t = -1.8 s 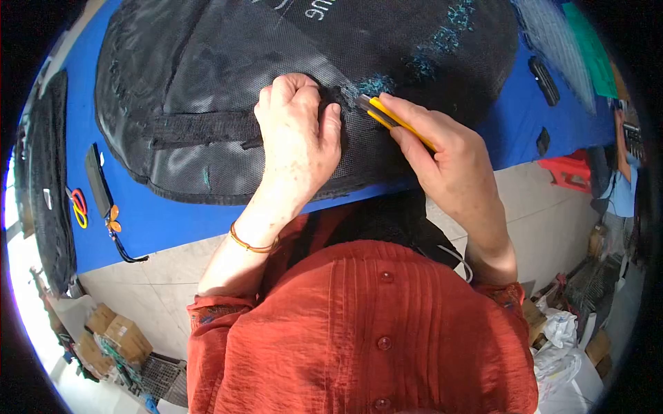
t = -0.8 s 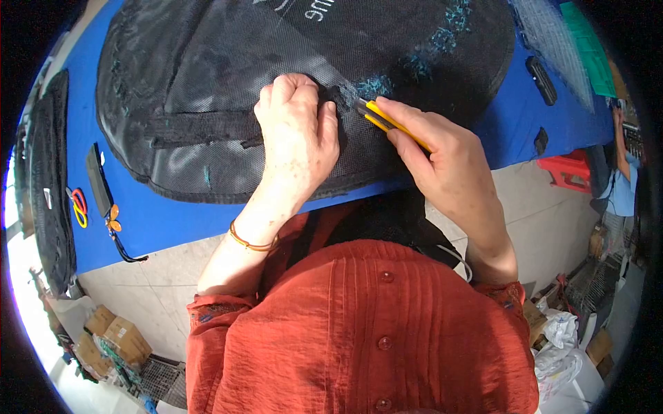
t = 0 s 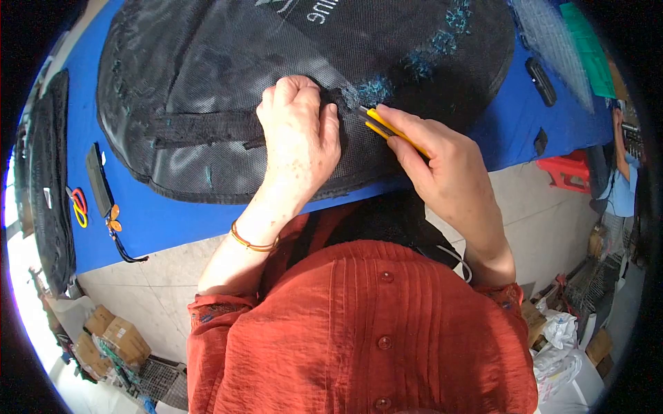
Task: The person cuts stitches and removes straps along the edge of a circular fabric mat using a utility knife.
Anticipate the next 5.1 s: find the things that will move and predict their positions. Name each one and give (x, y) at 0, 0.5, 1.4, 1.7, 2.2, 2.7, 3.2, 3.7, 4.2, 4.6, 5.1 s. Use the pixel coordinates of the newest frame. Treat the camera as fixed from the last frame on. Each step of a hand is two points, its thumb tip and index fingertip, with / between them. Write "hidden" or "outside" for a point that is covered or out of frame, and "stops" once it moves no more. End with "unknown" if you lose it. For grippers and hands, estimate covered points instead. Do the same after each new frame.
yellow utility knife: (392, 127) (391, 124) (387, 121) (392, 128) (389, 106) (398, 105) (388, 104) (388, 104) (388, 104) (367, 83) (366, 84)
black webbing strap: (248, 126) (248, 126) (247, 126) (247, 126) (243, 127) (267, 112) (254, 117) (266, 120) (265, 111) (261, 126) (258, 129)
left hand: (328, 108)/(319, 93) (329, 107)/(320, 91) (329, 107)/(319, 90) (329, 108)/(320, 89) (332, 113)/(317, 102) (287, 89)/(246, 113) (258, 62)/(253, 90) (248, 53)/(239, 84) (248, 71)/(251, 70) (243, 56)/(242, 85) (242, 62)/(238, 92)
right hand: (395, 138)/(386, 111) (395, 136)/(385, 107) (390, 131)/(381, 105) (396, 138)/(387, 110) (390, 117)/(387, 88) (395, 115)/(391, 85) (387, 114)/(381, 84) (384, 115)/(384, 88) (385, 114)/(381, 85) (367, 97)/(361, 71) (368, 97)/(362, 70)

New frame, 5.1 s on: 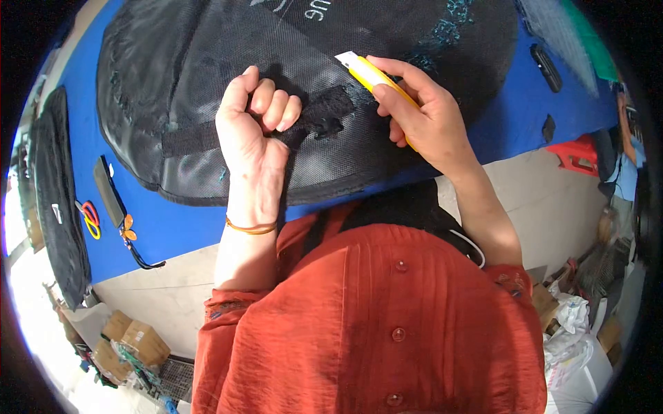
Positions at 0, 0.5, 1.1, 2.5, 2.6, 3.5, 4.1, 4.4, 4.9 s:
black webbing strap: (269, 131) (255, 119) (252, 121) (248, 140) (244, 132) (248, 119) (233, 125) (229, 130) (229, 131)
left hand: (247, 66)/(246, 96) (236, 70)/(237, 88) (190, 104)/(217, 111) (199, 99)/(213, 105) (182, 114)/(193, 114) (260, 130)/(243, 120) (309, 134)/(289, 103) (291, 138)/(250, 102) (292, 127)/(264, 102)

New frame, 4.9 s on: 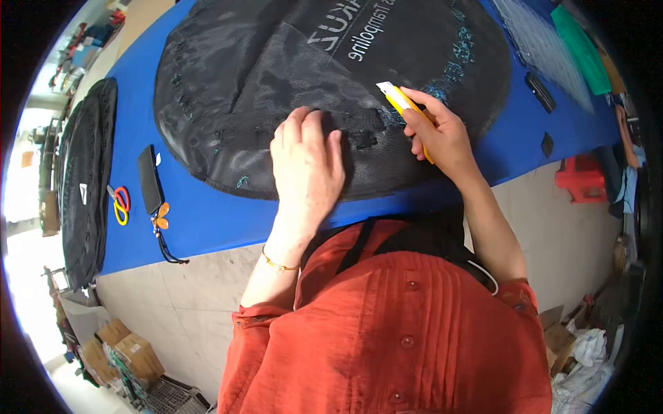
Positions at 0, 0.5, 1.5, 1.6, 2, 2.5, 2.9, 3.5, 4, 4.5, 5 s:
yellow utility knife: (405, 106) (404, 105) (406, 125) (407, 125) (410, 128) (415, 136) (410, 132) (409, 130) (409, 131) (407, 125) (404, 123)
black webbing strap: (289, 130) (303, 127) stops
left hand: (339, 134)/(319, 112) (371, 124)/(355, 112) (363, 125)/(353, 116) stops
right hand: (406, 111)/(401, 93) (407, 115)/(401, 94) (413, 140)/(405, 110) (413, 140)/(406, 111) (417, 142)/(409, 114) (423, 150)/(413, 121) (422, 149)/(411, 118) (419, 146)/(407, 116) (419, 146)/(408, 117) (414, 141)/(405, 113) (413, 139)/(401, 110)

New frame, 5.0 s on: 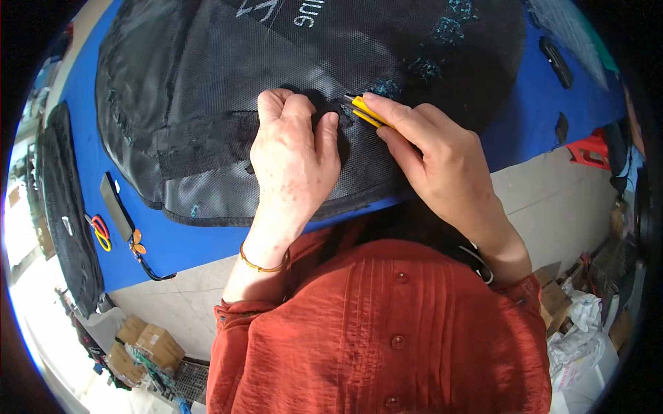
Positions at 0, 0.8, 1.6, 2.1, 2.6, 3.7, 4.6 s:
yellow utility knife: (378, 116) (386, 129) (384, 133) (389, 134) (390, 137) stops
right hand: (393, 135)/(373, 100) (395, 144)/(383, 109) (396, 154)/(383, 119) (398, 152)/(388, 120) stops

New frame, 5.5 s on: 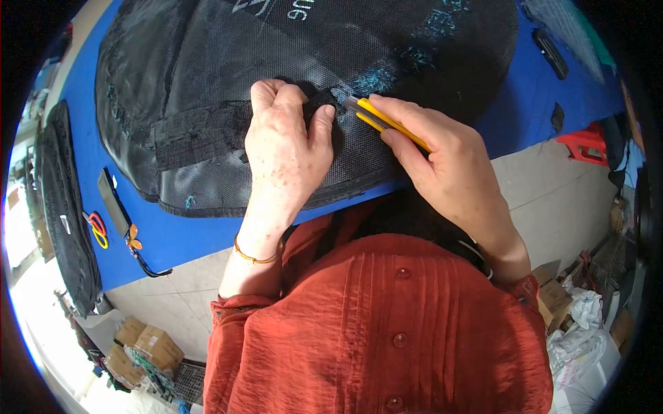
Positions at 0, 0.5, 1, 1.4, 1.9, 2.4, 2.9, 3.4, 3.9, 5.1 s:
yellow utility knife: (384, 120) (384, 120) (384, 122) (385, 119) (380, 115) (395, 102) (391, 96) (393, 96) (380, 88) hidden
black webbing strap: (239, 127) (239, 127) (241, 127) (239, 127) (240, 127) (239, 129) (232, 137) (218, 153) (174, 250) hidden
left hand: (324, 111)/(302, 102) (324, 112)/(303, 102) (324, 111)/(303, 103) (324, 112)/(303, 102) (326, 111)/(303, 101) (322, 112)/(299, 100) (325, 109)/(300, 100) (306, 105)/(275, 92) (476, 350)/(505, 341) outside
right hand: (391, 133)/(382, 102) (391, 134)/(383, 102) (391, 135)/(382, 105) (393, 134)/(383, 102) (390, 128)/(380, 94) (400, 123)/(392, 88) (394, 106)/(380, 76) stops

